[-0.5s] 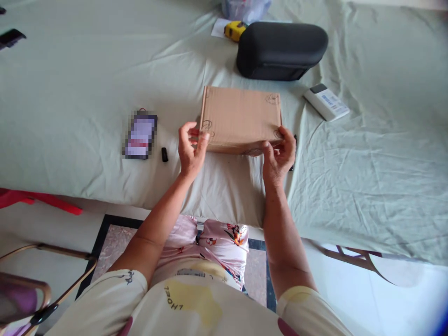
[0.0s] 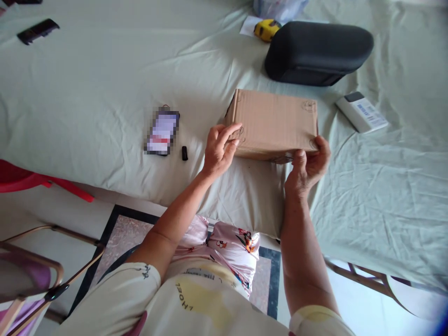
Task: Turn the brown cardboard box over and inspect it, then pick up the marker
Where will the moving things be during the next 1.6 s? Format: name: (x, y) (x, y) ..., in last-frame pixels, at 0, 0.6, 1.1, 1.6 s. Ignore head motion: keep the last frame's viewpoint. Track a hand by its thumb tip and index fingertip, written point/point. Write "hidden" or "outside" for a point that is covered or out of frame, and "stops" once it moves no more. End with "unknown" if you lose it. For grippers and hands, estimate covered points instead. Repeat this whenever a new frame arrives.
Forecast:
black marker: (323, 165) (323, 165) (321, 159) (347, 144)
left hand: (235, 142)/(239, 124) (233, 138)/(235, 123) (232, 142)/(229, 119) (233, 141)/(234, 122)
right hand: (301, 154)/(313, 137) (297, 149)/(307, 135) (319, 153)/(323, 150) (298, 161)/(328, 136)

